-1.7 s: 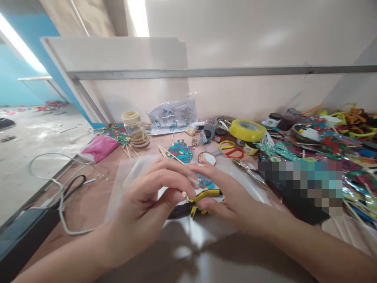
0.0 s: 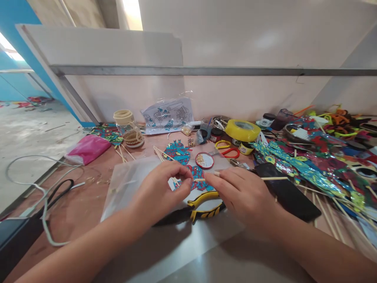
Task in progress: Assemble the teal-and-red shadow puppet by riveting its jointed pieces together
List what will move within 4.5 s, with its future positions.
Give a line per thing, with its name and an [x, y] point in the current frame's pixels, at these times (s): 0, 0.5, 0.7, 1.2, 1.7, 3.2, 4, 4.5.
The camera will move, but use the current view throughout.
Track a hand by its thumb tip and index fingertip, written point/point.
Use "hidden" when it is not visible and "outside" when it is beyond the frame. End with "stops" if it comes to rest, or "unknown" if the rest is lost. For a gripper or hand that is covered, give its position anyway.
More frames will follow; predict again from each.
wooden stick: [240, 179] [239, 180] [239, 182] [241, 185] [240, 191] [247, 187] stops
left hand: [189, 180]/[190, 182] [190, 183]/[191, 185] [190, 184]/[189, 187] [189, 186]/[189, 190] [192, 189]/[194, 194] [193, 184]/[195, 187] [197, 188]/[199, 192] [198, 190]/[202, 196]
right hand: [217, 186]/[205, 178] [216, 188]/[203, 181] [216, 189]/[203, 181] [218, 192]/[205, 184] [216, 191]/[207, 192] [219, 194]/[205, 182] [222, 194]/[209, 188] [223, 196]/[208, 192]

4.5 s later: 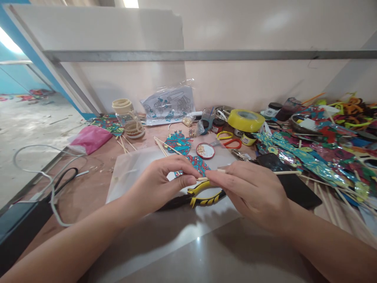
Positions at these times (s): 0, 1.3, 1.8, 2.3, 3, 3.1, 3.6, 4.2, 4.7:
wooden stick: [247, 175] [254, 180] [252, 182] [241, 179] [242, 181] [239, 182] [235, 172] [203, 181] [249, 173]
left hand: [197, 177]/[201, 182] [189, 173]/[192, 177] [191, 175]/[194, 180] [192, 175]/[194, 180] [191, 176]/[195, 181] [193, 177]/[195, 182] [196, 170]/[197, 170] [203, 184]/[212, 174] [197, 175]/[199, 175]
right hand: [222, 183]/[207, 179] [222, 184]/[210, 176] [221, 185]/[210, 181] [210, 180]/[206, 180] [213, 180]/[207, 184] [213, 179]/[207, 186] [223, 174]/[210, 167] [203, 183]/[201, 187] [220, 177]/[217, 174]

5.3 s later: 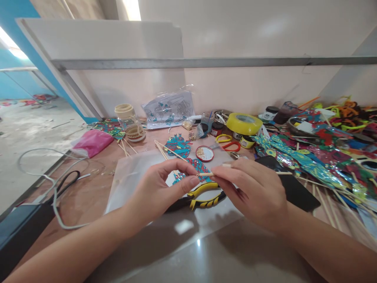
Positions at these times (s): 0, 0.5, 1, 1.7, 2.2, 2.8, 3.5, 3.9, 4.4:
wooden stick: [244, 175] [250, 181] [244, 184] [274, 176] [242, 153] [169, 158] hidden hidden hidden
bunch of wooden sticks: [166, 153] [166, 153] [166, 153] [166, 153] [166, 153] [166, 153] [170, 147] [176, 147] [157, 149]
left hand: [197, 178]/[197, 178] [190, 181]/[194, 189] [193, 183]/[195, 187] [82, 121]/[87, 115] [147, 162]/[149, 158] [158, 179]/[158, 171] unknown
right hand: [217, 179]/[214, 175] [218, 190]/[209, 179] [215, 188]/[207, 182] [283, 139]/[283, 140] [255, 110]/[250, 119] [156, 156]/[159, 148] [169, 156]/[173, 150] [169, 145]/[169, 149] [155, 170]/[156, 176]

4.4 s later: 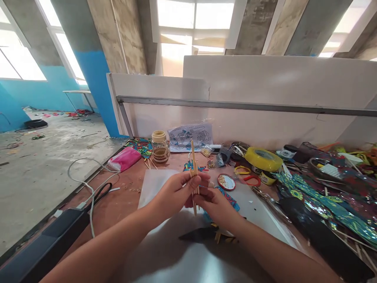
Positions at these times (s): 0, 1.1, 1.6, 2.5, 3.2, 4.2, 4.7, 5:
bunch of wooden sticks: [194, 178] [196, 212] [195, 213] [194, 202] [174, 189] stops
left hand: [202, 177]/[207, 180] [212, 191]/[209, 203] [215, 196]/[209, 210] [208, 191]/[205, 204] [196, 193]/[195, 194] stops
right hand: [189, 197]/[187, 202] [221, 191]/[213, 177] [215, 193]/[209, 177] [232, 189]/[222, 179] [233, 185]/[230, 185] [230, 184]/[229, 187] [229, 182]/[229, 187] [231, 180]/[230, 185]

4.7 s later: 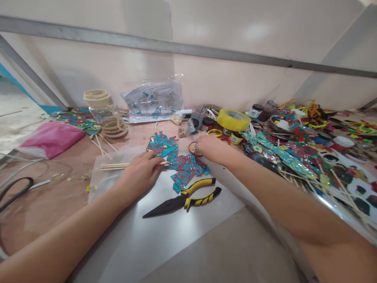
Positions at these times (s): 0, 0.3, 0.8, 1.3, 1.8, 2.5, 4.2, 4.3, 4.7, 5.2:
round red lid of rivets: [196, 148] [196, 148] [197, 148] [197, 148] [198, 147] [199, 147] [188, 166] stops
right hand: [201, 147]/[201, 152] [203, 145]/[202, 151] [201, 148]/[201, 151] [200, 147]/[200, 152] [201, 146]/[201, 151] [203, 144]/[200, 138] [284, 141]/[288, 138] [279, 140]/[282, 138] [274, 130]/[275, 129] [190, 168]/[186, 167]

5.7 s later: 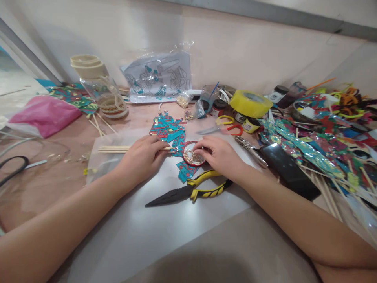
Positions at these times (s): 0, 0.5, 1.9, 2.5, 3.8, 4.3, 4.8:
round red lid of rivets: [194, 154] [194, 154] [194, 154] [194, 154] [194, 154] [196, 153] [217, 141]
left hand: [169, 151]/[170, 150] [164, 156]/[163, 149] [179, 165]/[181, 167] [181, 165]/[183, 166] [183, 167]/[185, 171] [177, 159]/[176, 163] [178, 165]/[177, 167]
right hand: [195, 152]/[193, 154] [200, 149]/[194, 151] [190, 165]/[188, 163] [190, 166]/[188, 169] [190, 174]/[191, 174] [199, 167]/[194, 136] [213, 149]/[213, 129]

